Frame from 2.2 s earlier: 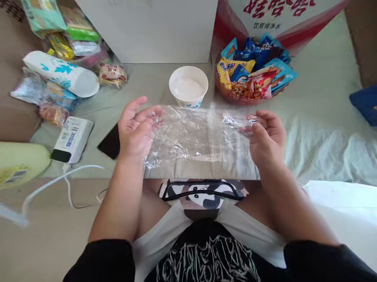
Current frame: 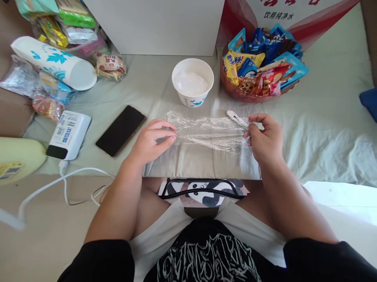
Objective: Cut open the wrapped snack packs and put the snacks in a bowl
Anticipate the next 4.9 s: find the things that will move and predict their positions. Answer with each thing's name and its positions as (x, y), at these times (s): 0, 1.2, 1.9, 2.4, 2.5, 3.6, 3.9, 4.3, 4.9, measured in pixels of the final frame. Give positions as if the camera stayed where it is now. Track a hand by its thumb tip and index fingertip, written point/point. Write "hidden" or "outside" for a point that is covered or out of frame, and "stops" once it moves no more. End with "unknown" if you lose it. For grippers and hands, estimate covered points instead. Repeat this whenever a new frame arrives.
clear plastic wrap sheet: (206, 133) (212, 133) (210, 137) (210, 139) (210, 138) (200, 146) (200, 160) (202, 153) (198, 138)
left hand: (174, 136)/(176, 140) (196, 139)/(200, 144) (200, 145)/(196, 151) (198, 153)/(203, 153) (203, 161)/(204, 161) (169, 119)/(165, 127) (193, 134)/(181, 145) (153, 105)/(192, 117) (187, 136)/(182, 110)
right hand: (249, 127)/(249, 120) (244, 131)/(241, 123) (243, 130)/(238, 123) (243, 129)/(239, 121) (241, 129)/(239, 122) (250, 127)/(252, 117) (238, 156)/(223, 130) (216, 151)/(213, 121) (226, 137)/(221, 135)

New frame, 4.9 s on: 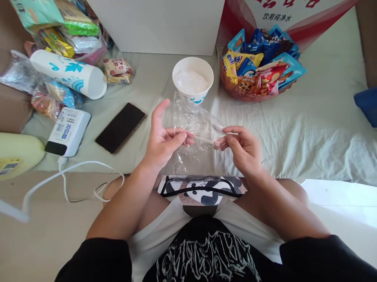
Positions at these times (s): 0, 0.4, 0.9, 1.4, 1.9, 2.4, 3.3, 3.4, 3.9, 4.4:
clear plastic wrap sheet: (197, 135) (216, 147) (227, 148) (213, 137) (208, 150) (205, 139) (209, 138) (210, 138) (208, 140) (211, 76)
left hand: (187, 132)/(182, 108) (201, 146)/(206, 139) (212, 123)/(205, 133) (206, 140)/(199, 135) (191, 139)/(186, 141) (192, 142)/(189, 132) (211, 149)/(209, 131) (210, 148)/(209, 135) (208, 139)/(202, 136) (189, 132)/(186, 132)
right hand: (225, 134)/(220, 133) (237, 144)/(234, 132) (249, 141)/(251, 127) (218, 140)/(222, 139) (234, 139)/(227, 145) (215, 143)/(220, 128) (205, 153)/(212, 155) (206, 151)/(210, 155) (209, 140)/(215, 130) (205, 86)/(216, 89)

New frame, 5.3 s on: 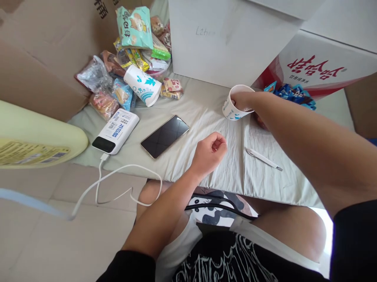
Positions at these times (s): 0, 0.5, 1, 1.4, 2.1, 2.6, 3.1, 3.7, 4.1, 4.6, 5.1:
clear plastic wrap sheet: (171, 89) (168, 88) (206, 114) (248, 143) (232, 142) (235, 145) (238, 148) (236, 148) (238, 148) (238, 147) (239, 145)
yellow and red-white snack packets: (171, 89) (168, 88) (204, 116) (244, 146) (229, 142) (230, 144) (232, 147) (231, 147) (232, 147) (233, 146) (236, 146)
white craft knife: (263, 159) (263, 159) (263, 159) (263, 159) (259, 148) (273, 151) (262, 152) (267, 149) (263, 151) (268, 152) (280, 149)
left hand: (226, 146)/(225, 147) (223, 144)/(222, 144) (219, 142)/(219, 143) (254, 154)/(241, 146) (231, 140)/(230, 135) (234, 152)/(234, 135) (236, 154)/(238, 139) (235, 154)/(238, 139) (237, 154)/(239, 139) (236, 154)/(238, 139) (246, 159)/(241, 142)

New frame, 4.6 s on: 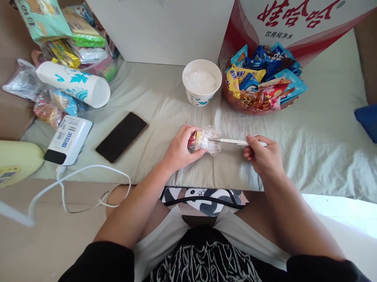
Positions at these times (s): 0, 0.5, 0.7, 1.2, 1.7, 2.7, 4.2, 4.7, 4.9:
clear plastic wrap sheet: (206, 140) (206, 138) (203, 138) (202, 145) (204, 143) (200, 160) (205, 160) (221, 155) (217, 157)
yellow and red-white snack packets: (200, 140) (203, 139) (199, 141) (210, 147) (211, 144) (211, 144) (220, 142) (360, 85) (323, 56)
white craft knife: (238, 143) (254, 136) (248, 137) (252, 140) stops
left hand: (202, 149)/(201, 132) (212, 153)/(205, 135) (197, 138)/(195, 137) (182, 136)/(178, 133) (182, 135)/(183, 126) (199, 158)/(194, 145) (205, 141)/(198, 146) (201, 140)/(198, 144) (202, 138)/(201, 142)
right hand: (243, 135)/(250, 145) (256, 140)/(261, 140) (253, 144)/(255, 141) (232, 146)/(225, 145) (248, 142)/(246, 133) (229, 156)/(224, 145) (217, 147)/(221, 133) (345, 89)/(351, 76) (313, 60)/(314, 55)

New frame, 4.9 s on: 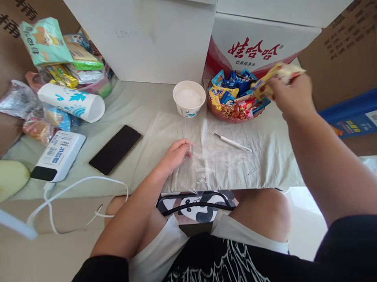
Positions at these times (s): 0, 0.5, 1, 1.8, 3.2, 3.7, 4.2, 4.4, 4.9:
clear plastic wrap sheet: (207, 161) (192, 154) (185, 147) (209, 140) (199, 153) (201, 148) (198, 153) (224, 185) (198, 165)
yellow and red-white snack packets: (277, 79) (252, 87) (255, 91) stops
left hand: (193, 145)/(192, 149) (195, 145)/(193, 149) (194, 146)/(192, 146) (172, 136)/(170, 132) (152, 131)/(164, 143) (161, 126)/(165, 141) (174, 145)/(171, 138) (181, 156)/(180, 147) (161, 133)/(173, 133)
right hand: (270, 82)/(271, 78) (258, 89)/(260, 85) (252, 88)/(250, 87) (236, 133)/(244, 131) (247, 142)/(247, 139) (239, 136)/(245, 132) (255, 138)/(242, 132) (271, 143)/(244, 143) (207, 169)/(212, 170)

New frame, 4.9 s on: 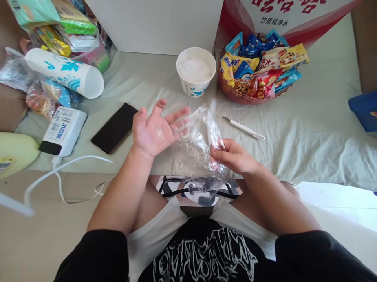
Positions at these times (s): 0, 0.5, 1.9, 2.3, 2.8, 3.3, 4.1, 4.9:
clear plastic wrap sheet: (199, 149) (216, 150) (198, 172) (197, 164) (199, 157) (204, 144) (205, 151) (206, 149)
left hand: (157, 107)/(173, 112) (195, 152)/(195, 112) (203, 136)/(189, 127) (205, 150)/(197, 128) (203, 135)/(196, 130) (195, 127)/(186, 120) (197, 141)/(183, 106) (191, 136)/(189, 139)
right hand: (209, 154)/(215, 156) (217, 139)/(219, 138) (217, 144)/(226, 122) (228, 129)/(234, 134) (225, 132)/(229, 136) (233, 127)/(239, 113) (228, 132)/(229, 129) (229, 135)/(228, 138)

